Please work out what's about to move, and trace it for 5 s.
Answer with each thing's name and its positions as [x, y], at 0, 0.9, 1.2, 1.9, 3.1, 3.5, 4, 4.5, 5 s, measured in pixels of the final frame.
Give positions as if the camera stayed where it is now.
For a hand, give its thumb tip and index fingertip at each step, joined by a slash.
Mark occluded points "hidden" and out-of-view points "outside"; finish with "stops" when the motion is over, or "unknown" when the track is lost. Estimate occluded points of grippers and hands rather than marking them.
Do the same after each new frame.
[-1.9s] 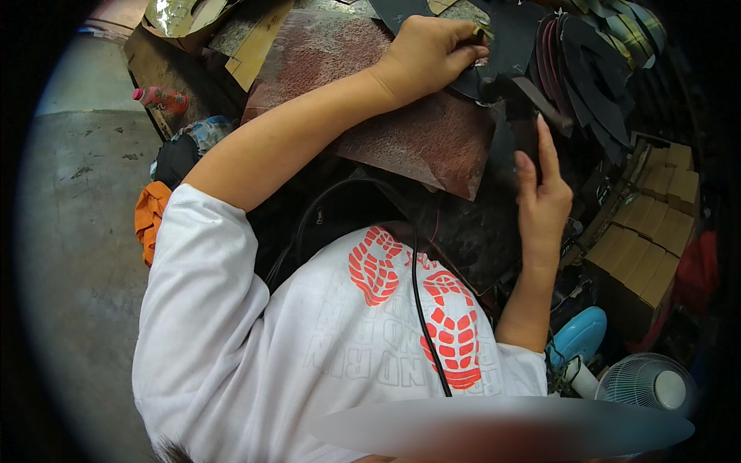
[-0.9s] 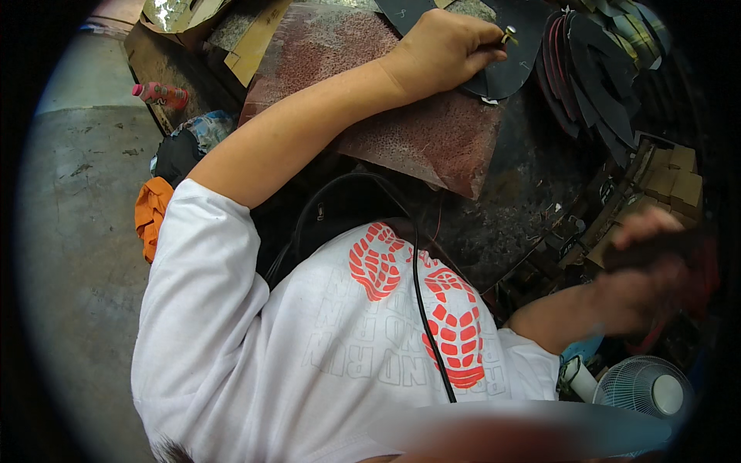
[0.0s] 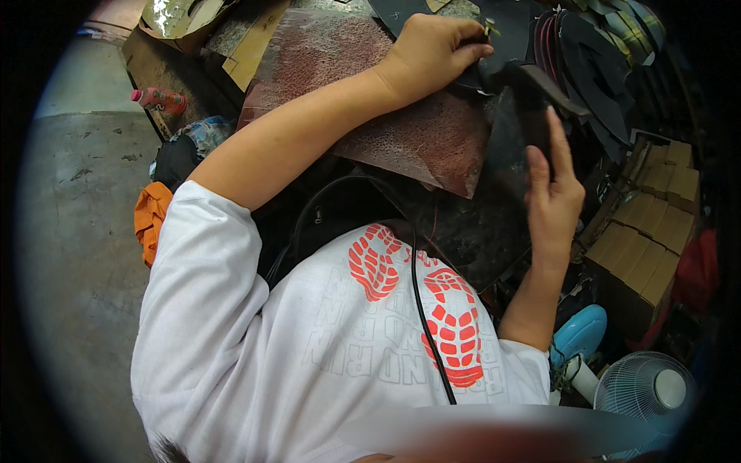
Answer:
claw hammer with dark handle: [534, 112] [508, 116] [515, 119] [531, 110] [519, 111] [529, 110] [683, 234] [524, 106] [549, 106]
small metal hole punch: [485, 38] [472, 38] [426, 20] hidden [452, 28] [465, 31] [468, 31] [464, 28] [471, 34]
black U-shaped leather piece: [486, 74] [486, 74] [451, 91] [468, 61] [469, 70] stops
left hand: [492, 53]/[485, 38] [479, 40]/[462, 45] outside/[418, 2] outside/[448, 2] [458, 32]/[456, 34] [464, 39]/[458, 38] [470, 39]/[465, 36] [473, 39]/[470, 32] [474, 40]/[465, 38]
right hand: [528, 152]/[549, 118] [505, 153]/[526, 115] [507, 156]/[529, 123] [524, 148]/[544, 117] [512, 150]/[537, 115] [535, 150]/[557, 114] [686, 257]/[686, 194] [520, 145]/[541, 106] [549, 144]/[576, 109]

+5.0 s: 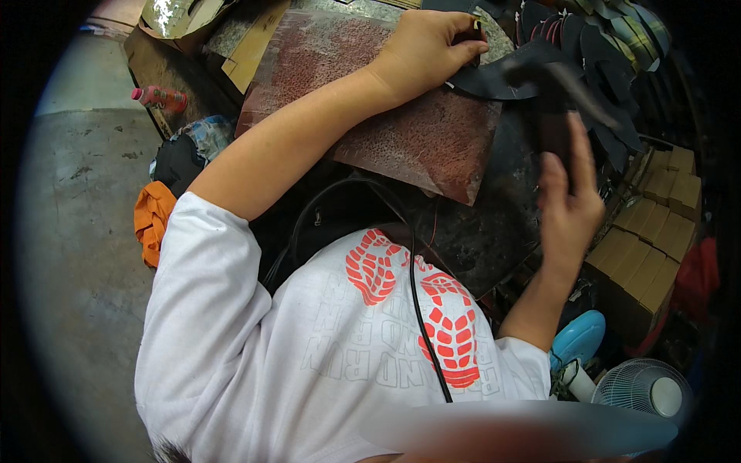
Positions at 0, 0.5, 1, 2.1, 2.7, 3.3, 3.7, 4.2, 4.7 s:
claw hammer with dark handle: [555, 116] [542, 116] [529, 121] [546, 130] [524, 119] [526, 120] [659, 194] [531, 129] [675, 267]
small metal hole punch: [476, 38] [486, 47] [434, 30] [468, 10] [461, 29] [461, 32] [499, 54] [461, 29] [485, 39]
black U-shaped leather piece: [475, 81] [475, 81] [474, 76] [451, 62] [456, 72] [462, 91] stops
left hand: [479, 44]/[469, 42] [491, 53]/[489, 41] [435, 24]/[439, 26] [466, 25]/[458, 23] [467, 33]/[464, 40] [462, 34]/[460, 39] [490, 60]/[494, 48] [468, 32]/[468, 32] [485, 54]/[486, 40]
right hand: [553, 156]/[582, 120] [538, 154]/[564, 119] [518, 159]/[544, 126] [531, 173]/[556, 136] [517, 160]/[541, 125] [521, 160]/[544, 124] [624, 223]/[606, 167] [521, 168]/[548, 131] [658, 269]/[649, 196]

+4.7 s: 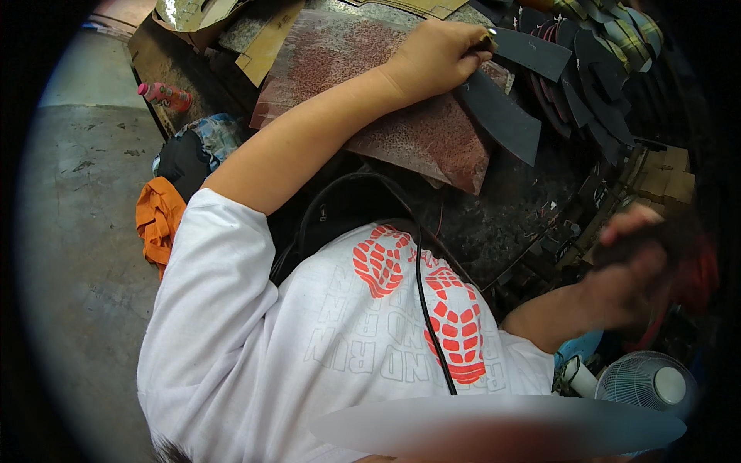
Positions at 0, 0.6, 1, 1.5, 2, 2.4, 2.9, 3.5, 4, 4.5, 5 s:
claw hammer with dark handle: [669, 234] [525, 129] [636, 154] [528, 130] [603, 138] [565, 126] [531, 132] [516, 124] [517, 124] [681, 243] [528, 123]
small metal hole punch: [485, 43] [465, 35] [474, 40] [472, 37] [480, 43] [505, 59] [463, 30] [472, 5] [456, 28] [491, 42] [462, 30]
black U-shaped leather piece: [480, 90] [480, 90] [480, 90] [480, 90] [480, 90] [480, 90] [480, 70] [460, 57] [470, 80] stops
left hand: [485, 56]/[486, 44] [469, 34]/[467, 40] [483, 47]/[479, 39] [481, 39]/[478, 36] [488, 53]/[483, 45] [496, 66]/[498, 59] [467, 36]/[468, 41] [470, 14]/[459, 13] [461, 32]/[461, 36] [486, 50]/[487, 40] [465, 31]/[463, 37]
right hand: [653, 232]/[640, 175] [514, 166]/[541, 133] [608, 203]/[604, 176] [521, 164]/[548, 132] [591, 187]/[591, 167] [540, 159]/[570, 129] [521, 167]/[543, 136] [508, 160]/[533, 127] [508, 163]/[531, 132] [658, 212]/[639, 157] [520, 160]/[544, 129]

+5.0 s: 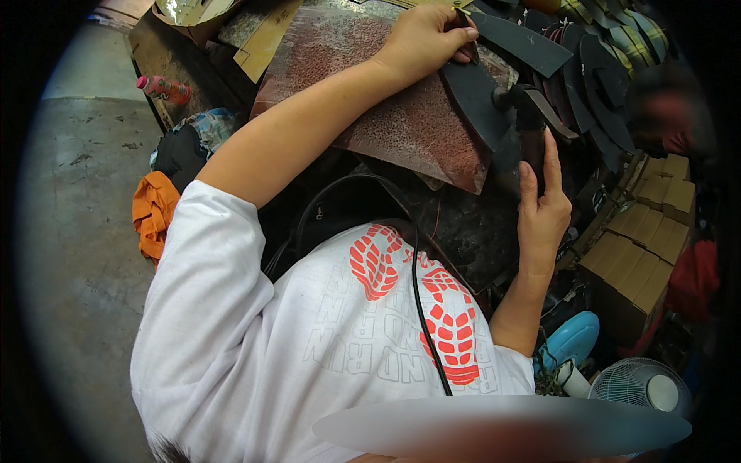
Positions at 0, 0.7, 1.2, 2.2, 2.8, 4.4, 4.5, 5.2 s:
claw hammer with dark handle: [530, 127] [676, 249] [559, 123] [562, 124] [529, 134] [672, 299] [670, 299] [523, 136]
small metal hole punch: [467, 30] [474, 34] [496, 44] [500, 55] [470, 34] [501, 53] [508, 60] [470, 13]
left hand: [470, 31]/[467, 37] [487, 43]/[478, 38] [488, 56]/[491, 48] [494, 64]/[496, 53] [478, 35]/[475, 35] [500, 67]/[500, 54] [502, 72]/[505, 57] [472, 14]/[469, 18]
right hand: [521, 165]/[546, 134] [659, 280]/[685, 229] [538, 161]/[567, 132] [547, 157]/[564, 134] [519, 174]/[545, 143] [652, 283]/[667, 217] [659, 299]/[680, 230] [513, 174]/[538, 142]

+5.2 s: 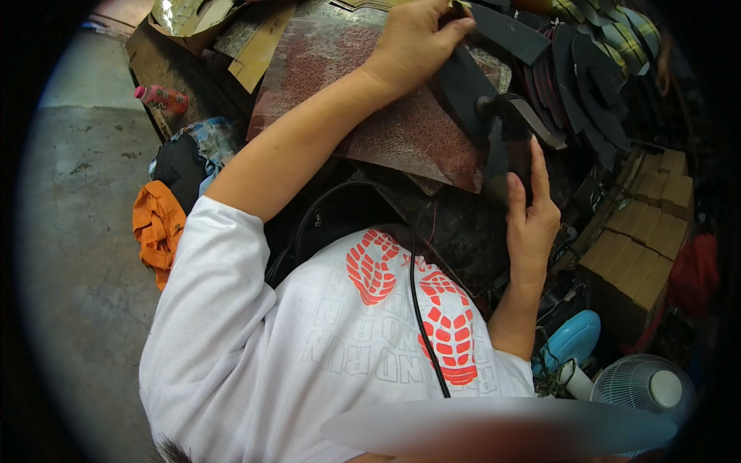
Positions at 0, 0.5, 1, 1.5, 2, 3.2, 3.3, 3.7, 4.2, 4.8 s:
claw hammer with dark handle: [516, 138] [511, 134] [510, 134] [512, 134] [552, 119] [521, 131] [520, 134] [539, 136] [560, 131] [561, 148]
small metal hole punch: [461, 17] [445, 10] [472, 35] [465, 39] [494, 55] [486, 49] [471, 38] [479, 47] [504, 62] [486, 52]
black U-shaped leather piece: [457, 72] [451, 63] [472, 96] stops
left hand: [463, 19]/[460, 22] [446, 11]/[439, 11] [483, 41]/[479, 36] [474, 47]/[471, 42] [489, 62]/[491, 52] [491, 52]/[487, 44] [482, 40]/[479, 40] [488, 56]/[484, 48] [501, 70]/[499, 64] [495, 62]/[491, 54]
right hand: [508, 176]/[532, 143] [505, 173]/[528, 140] [501, 172]/[524, 140] [507, 171]/[526, 138] [532, 151]/[558, 120] [513, 174]/[535, 141] [517, 169]/[541, 138] [534, 180]/[546, 159] [540, 168]/[570, 141] [549, 187]/[565, 160]

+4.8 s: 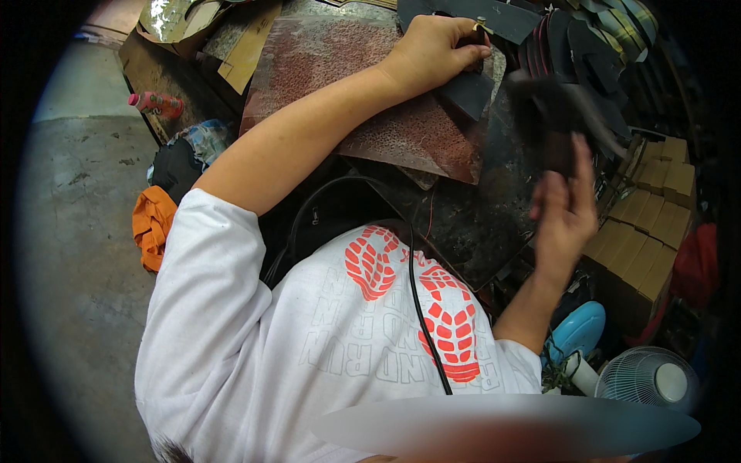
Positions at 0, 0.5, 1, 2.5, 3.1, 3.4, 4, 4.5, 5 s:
claw hammer with dark handle: [558, 137] [540, 132] [518, 139] [516, 167] stops
small metal hole punch: [478, 41] [499, 54] [479, 41] outside [545, 7] outside outside [405, 76] [333, 5]
black U-shaped leather piece: [467, 90] [467, 90] [467, 90] [447, 39] [581, 57] [586, 64] stops
black U-shaped leather piece: hidden hidden hidden hidden outside outside outside [415, 55] [420, 53]
left hand: [488, 51]/[483, 43] [496, 63]/[496, 55] [488, 51]/[488, 46] outside [552, 16]/[538, 4] outside outside [417, 73]/[427, 73] [333, 11]/[328, 10]
right hand: [547, 178]/[564, 149] [525, 171]/[552, 141] [506, 183]/[531, 153] [509, 187]/[525, 160] [509, 189]/[524, 159] [519, 190]/[533, 161] [521, 191]/[535, 162] [517, 189]/[534, 160] [515, 187]/[532, 159]

